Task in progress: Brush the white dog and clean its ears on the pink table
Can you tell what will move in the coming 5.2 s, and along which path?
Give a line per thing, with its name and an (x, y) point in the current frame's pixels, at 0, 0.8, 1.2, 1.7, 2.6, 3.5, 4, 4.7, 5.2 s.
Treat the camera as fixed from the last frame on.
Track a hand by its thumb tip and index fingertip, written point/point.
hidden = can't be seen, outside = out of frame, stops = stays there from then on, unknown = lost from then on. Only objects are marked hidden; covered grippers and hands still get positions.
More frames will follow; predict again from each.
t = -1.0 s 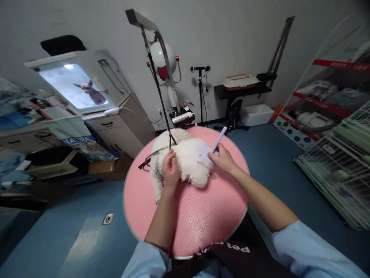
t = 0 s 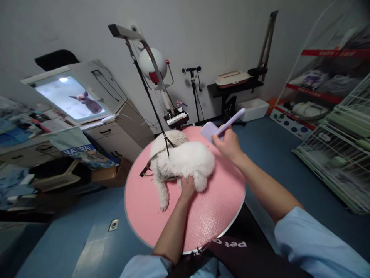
purple slicker brush: (220, 129) (204, 144) (215, 141) (204, 132) (200, 145) (204, 159) (224, 160) (222, 158) (222, 158)
fluffy white dog: (180, 160) (179, 158) (179, 160) (181, 160) (177, 161) (176, 161) (181, 155) (174, 162) (169, 162)
left hand: (192, 171)/(194, 170) (192, 171)/(195, 176) (193, 172)/(194, 181) (195, 173)/(197, 172) (193, 172)/(196, 174) (192, 171)/(195, 176) (191, 159)/(192, 155) (172, 182)/(167, 175) unknown
right hand: (208, 140)/(212, 136) (202, 153)/(205, 147) (209, 148)/(213, 143) (200, 144)/(202, 138) (198, 149)/(201, 143) (209, 154)/(210, 149) (223, 161)/(225, 152) (189, 159)/(186, 163) (181, 174)/(179, 168)

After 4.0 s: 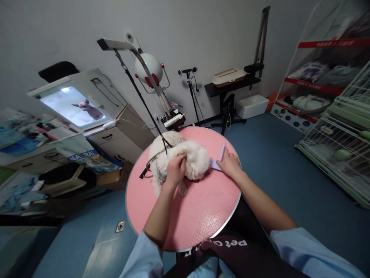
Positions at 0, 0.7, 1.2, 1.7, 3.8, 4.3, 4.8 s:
white nozzle bottle: (173, 120) (173, 120) (173, 120) (173, 120) (166, 135) (189, 144) (186, 151)
fluffy white dog: (175, 158) (170, 165) (165, 165) (166, 167) (157, 169) (164, 172) (161, 175)
left hand: (185, 160)/(187, 157) (167, 184)/(162, 177) unknown
right hand: (218, 161)/(221, 152) (184, 161)/(182, 165) (177, 176)/(176, 170) (174, 159)/(175, 161) (165, 141)/(160, 148) (182, 161)/(180, 152) (175, 172)/(174, 160)

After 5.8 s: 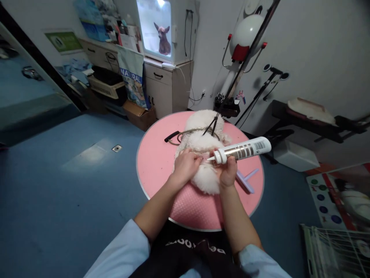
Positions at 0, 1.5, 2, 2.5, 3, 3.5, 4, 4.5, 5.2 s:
left hand: (200, 158)/(201, 158) (206, 158)/(206, 161) (203, 158)/(205, 161) (198, 157)/(197, 165) (199, 157)/(197, 162) (188, 150)/(186, 154) (203, 156)/(204, 159) (198, 161)/(198, 166) (199, 160)/(200, 163)
right hand: (229, 158)/(221, 151) (239, 160)/(230, 153) (239, 160)/(228, 154) (241, 158)/(228, 153) (236, 157)/(226, 151) (236, 156)/(226, 150) (234, 157)/(224, 153) (238, 157)/(226, 154) (239, 158)/(225, 154)

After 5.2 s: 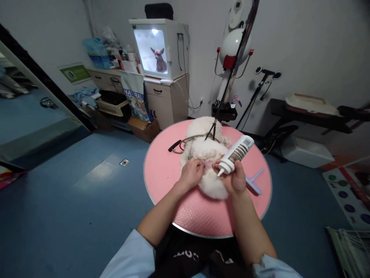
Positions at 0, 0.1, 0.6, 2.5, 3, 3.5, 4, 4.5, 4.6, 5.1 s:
metal forceps: hidden hidden hidden (223, 93) (234, 227) (224, 237) (212, 248) (246, 242) (249, 236) (225, 192)
fluffy white dog: (205, 152) (205, 153) (204, 153) (206, 155) (206, 151) (214, 148) stops
left hand: (202, 166)/(203, 169) (201, 166)/(202, 170) (194, 166)/(194, 174) (202, 173)/(204, 167) (214, 165)/(210, 154) (225, 167)/(219, 153) (218, 163)/(221, 154) stops
right hand: (237, 160)/(225, 157) (238, 161)/(225, 157) (239, 158)/(226, 157) (225, 94)/(225, 90) (239, 221)/(234, 215) outside/(201, 261) (212, 265)/(204, 268) (244, 242)/(234, 232) (249, 239)/(235, 223) (221, 197)/(227, 179)

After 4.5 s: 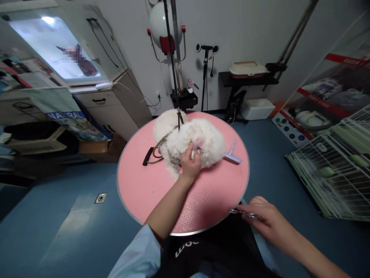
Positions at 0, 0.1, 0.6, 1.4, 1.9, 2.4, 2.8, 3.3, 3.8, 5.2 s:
metal forceps: (244, 213) (244, 208) (211, 180) (213, 163) (211, 160) (211, 161) (209, 160) (212, 162) (207, 162) (206, 163)
right hand: (242, 215)/(232, 210) (245, 212)/(230, 202) (209, 189)/(208, 167) (219, 162)/(204, 157) (214, 164)/(205, 157) (217, 158)/(205, 158) (210, 163)/(203, 154) (214, 167)/(205, 154) (208, 165)/(202, 153) (206, 164)/(202, 154)

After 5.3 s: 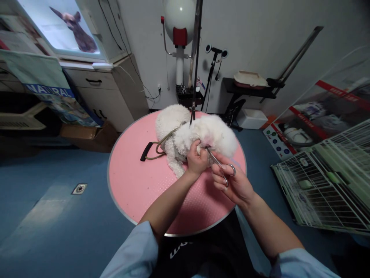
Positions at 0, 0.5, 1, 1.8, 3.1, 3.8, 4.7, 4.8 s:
metal forceps: (219, 164) (222, 168) (227, 170) (211, 130) (223, 175) (223, 169) (222, 166) (226, 166)
fluffy white dog: (191, 137) (191, 137) (190, 138) (192, 144) (189, 146) stops
left hand: (202, 150)/(200, 141) (201, 149)/(199, 140) (200, 150)/(200, 145) (155, 165)/(160, 164) (200, 163)/(197, 152) (202, 161)/(200, 157) (202, 158)/(198, 152) (201, 156)/(198, 151)
right hand: (220, 166)/(213, 155) (228, 169)/(217, 158) (239, 172)/(217, 156) (205, 138)/(205, 121) (232, 164)/(213, 173) (223, 166)/(212, 162) (227, 161)/(215, 158) (231, 160)/(217, 158)

